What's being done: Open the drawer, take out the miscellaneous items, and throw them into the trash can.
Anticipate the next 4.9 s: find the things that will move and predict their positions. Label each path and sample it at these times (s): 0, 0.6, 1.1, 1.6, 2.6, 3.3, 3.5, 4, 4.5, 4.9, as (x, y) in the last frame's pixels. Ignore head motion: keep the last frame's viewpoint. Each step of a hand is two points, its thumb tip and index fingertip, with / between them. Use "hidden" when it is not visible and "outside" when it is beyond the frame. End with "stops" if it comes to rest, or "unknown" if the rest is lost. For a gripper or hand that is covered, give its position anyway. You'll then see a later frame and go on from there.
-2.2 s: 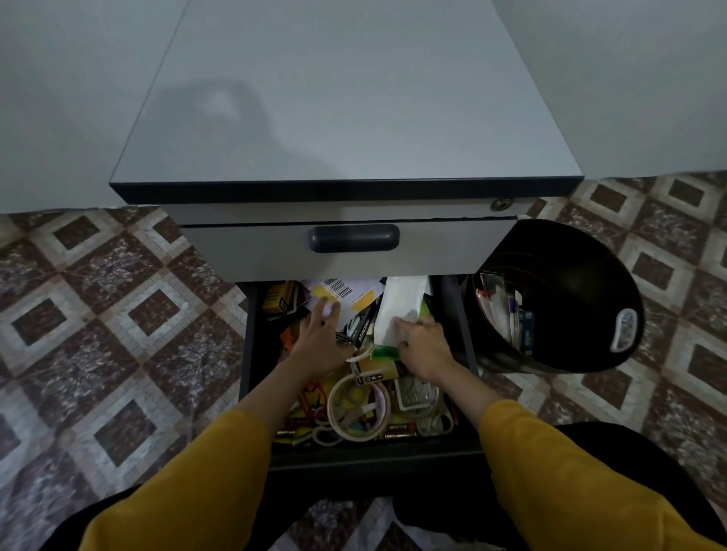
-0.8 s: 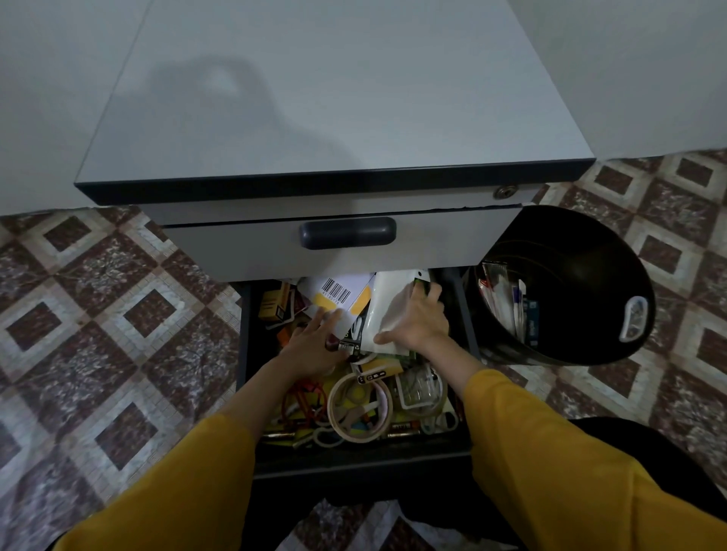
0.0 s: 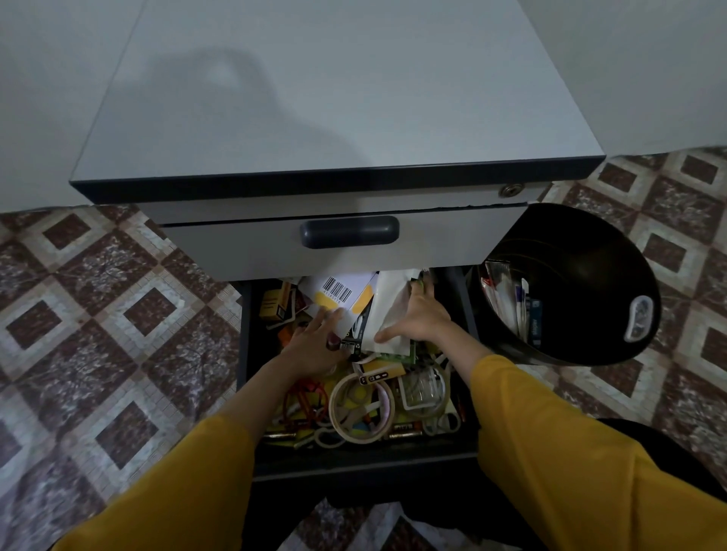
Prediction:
long white packet with yellow header: (390, 304) (391, 305) (394, 332) (399, 349) (422, 342) (426, 347) (418, 358) (403, 357) (428, 345) (457, 345)
purple barcode card: (343, 289) (343, 292) (341, 316) (343, 335) (353, 336) (380, 358) (368, 359) (359, 355) (369, 341) (392, 341)
left hand: (353, 345)/(343, 303) (355, 351)/(344, 306) (355, 388)/(347, 341) (344, 373)/(345, 363) (367, 372)/(316, 335) (389, 372)/(363, 328) (378, 374)/(329, 326) (361, 377)/(307, 335) (361, 370)/(350, 357) (390, 386)/(382, 366)
right hand: (374, 338)/(413, 275) (377, 338)/(410, 280) (387, 381)/(411, 333) (396, 351)/(416, 349) (420, 342)/(417, 339) (425, 347)/(426, 331) (420, 354)/(433, 326) (399, 367)/(415, 355) (420, 358)/(417, 346) (454, 365)/(443, 349)

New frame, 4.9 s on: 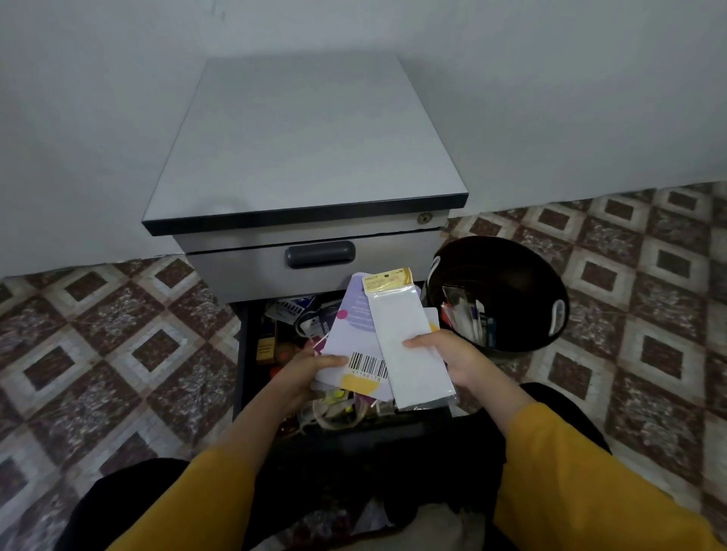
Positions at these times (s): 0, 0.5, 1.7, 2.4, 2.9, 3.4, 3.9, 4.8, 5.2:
long white packet with yellow header: (408, 339) (464, 334) (502, 307) (483, 309) stops
purple barcode card: (358, 339) (403, 325) (463, 307) (455, 307) stops
grey spoon packaging bundle: (338, 322) (338, 322) (338, 322) (338, 322) (338, 322) (338, 322) (338, 327) (351, 333) (358, 336)
left hand: (353, 364)/(349, 355) (402, 356)/(396, 347) (468, 304)/(443, 272) (408, 325)/(408, 332) (285, 365)/(287, 368) (311, 366)/(312, 358) (336, 344)/(334, 341) (308, 373)/(283, 381) (313, 384)/(288, 384)
right hand: (401, 347)/(395, 338) (460, 341)/(451, 332) (528, 308)/(544, 299) (468, 304)/(467, 307) (377, 334)/(379, 354) (355, 336)/(368, 346) (356, 345)/(358, 344) (362, 346)/(365, 343) (366, 350)/(364, 346)

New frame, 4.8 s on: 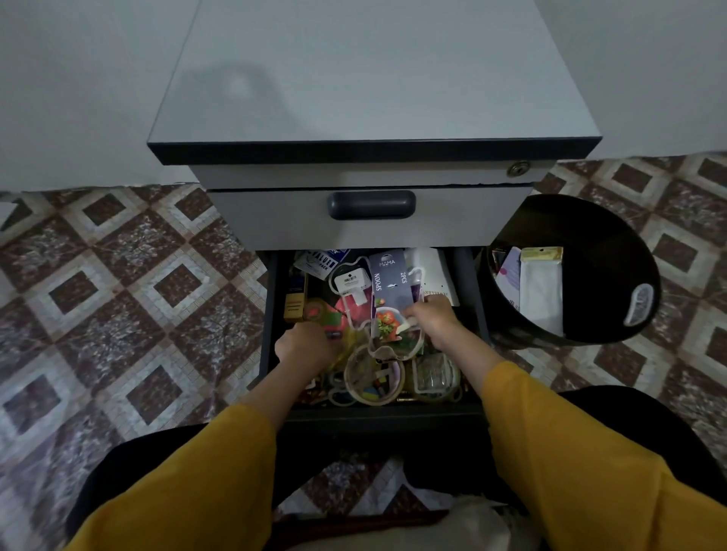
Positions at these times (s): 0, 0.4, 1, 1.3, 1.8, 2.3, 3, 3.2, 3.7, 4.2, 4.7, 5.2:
grey spoon packaging bundle: (392, 298) (402, 304) (363, 326) (358, 322) (387, 326) (483, 319) (562, 283) (558, 279) (542, 292) stops
left hand: (341, 340)/(312, 344) (346, 351)/(317, 346) (347, 317)/(344, 334) (352, 339)/(341, 332) (385, 355)/(377, 324) (491, 348)/(484, 321) (591, 298)/(582, 284) (590, 286)/(573, 264) (559, 274)/(547, 242) (486, 298)/(479, 276) (365, 333)/(366, 340) (329, 335)/(326, 311)
right hand: (404, 315)/(408, 312) (412, 323)/(409, 318) (376, 342)/(377, 337) (371, 349)/(369, 337) (402, 338)/(398, 338) (517, 346)/(509, 336) (622, 299)/(613, 282) (613, 288)/(612, 276) (616, 287)/(640, 260) (579, 296)/(575, 277) (461, 322)/(448, 326) (416, 320)/(408, 314)

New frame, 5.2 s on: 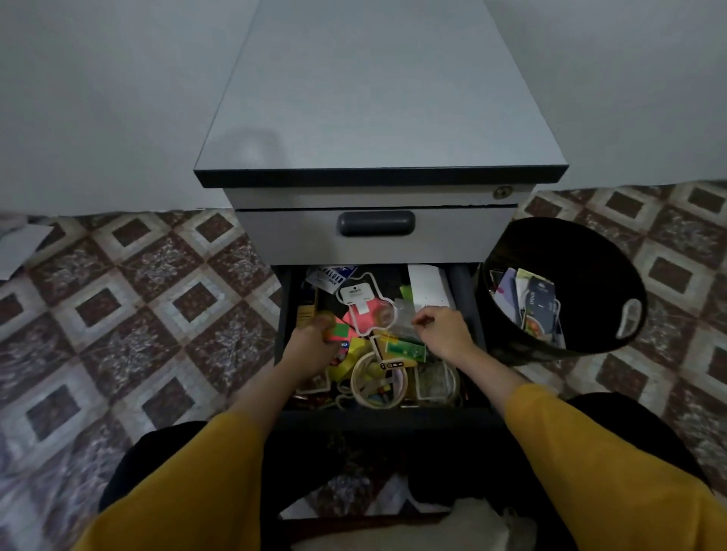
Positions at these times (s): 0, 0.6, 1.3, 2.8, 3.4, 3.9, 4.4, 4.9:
blue and white value pack wrapper: (329, 276) (331, 275) (343, 302) (346, 319) (343, 339) stops
clear blister shell with white rim: (366, 304) (365, 304) (372, 310) (373, 317) (375, 318) (381, 327) (393, 338) (391, 341)
pale pink hang card: hidden hidden (345, 268) (345, 268) (345, 268) (355, 277) (360, 291) (355, 297)
left hand: (338, 341)/(335, 321) (348, 323)/(332, 288) (342, 337)/(339, 335) (359, 317)/(344, 301) (351, 298)/(332, 303) (342, 300)/(329, 286) (351, 314)/(345, 317) (353, 315)/(344, 326)
right hand: (418, 329)/(410, 323) (391, 312)/(385, 309) (386, 335)/(374, 317) (379, 322)/(376, 326) (379, 325)/(377, 328) (386, 324)/(384, 317) (394, 331)/(394, 322) (396, 335)/(387, 337)

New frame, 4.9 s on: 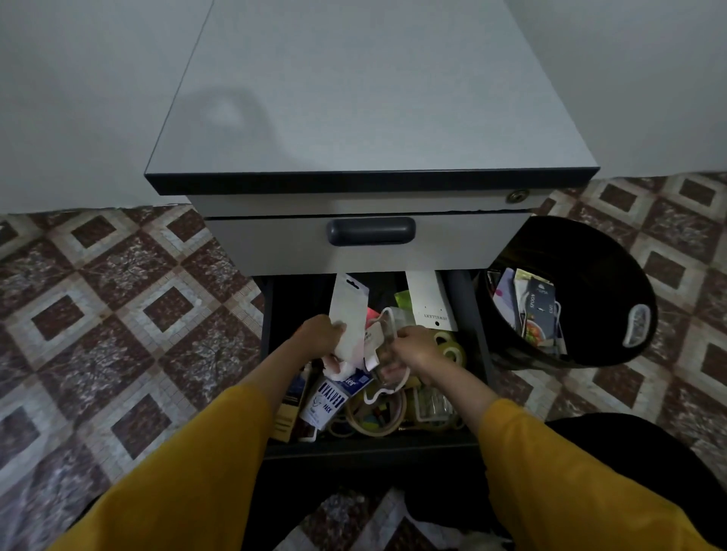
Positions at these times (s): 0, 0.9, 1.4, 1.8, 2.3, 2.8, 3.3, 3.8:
blue and white value pack wrapper: (333, 395) (333, 395) (333, 395) (314, 410) (309, 415) (351, 413) (431, 393) (549, 382)
clear blister shell with white rim: (386, 354) (377, 375) (371, 387) (376, 403) (357, 407) (377, 394) (450, 378) (574, 374)
pale pink hang card: (349, 320) (368, 329) (363, 337) (359, 351) (347, 358) (367, 337) (446, 312) (569, 313)
left hand: (344, 329)/(335, 339) (348, 371)/(339, 333) (312, 393)/(298, 366) (309, 375)/(301, 379) (333, 376)/(327, 374) (353, 357)/(340, 349) (434, 336)/(414, 338) (555, 333)/(537, 334)
right hand: (393, 352)/(383, 354) (367, 362)/(372, 345) (367, 370)/(368, 350) (369, 385)/(368, 361) (352, 392)/(349, 372) (374, 379)/(365, 353) (461, 361)/(449, 335) (592, 359)/(596, 350)

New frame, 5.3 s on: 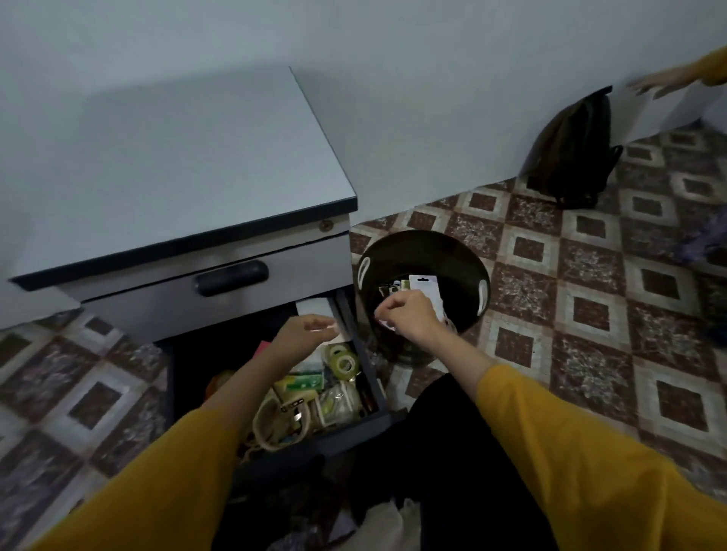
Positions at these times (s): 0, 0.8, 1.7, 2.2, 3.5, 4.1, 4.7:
white tag card with round hole: (319, 316) (315, 319) (298, 351) (294, 357) (277, 349) (296, 350) (288, 364)
small clear plastic blister tray: hidden hidden hidden hidden (208, 443) (208, 459) (257, 362)
left hand: (339, 328)/(337, 322) (262, 387)/(263, 385) (279, 353)/(282, 361) (288, 360)/(284, 360) (254, 372)/(257, 365) (222, 441)/(224, 433) (260, 363)/(253, 367)
right hand: (378, 313)/(377, 316) (315, 348)/(316, 335) (306, 349)/(312, 333) (302, 356)/(315, 349) (281, 357)/(283, 349) (300, 355)/(303, 352) (290, 368)/(291, 364)

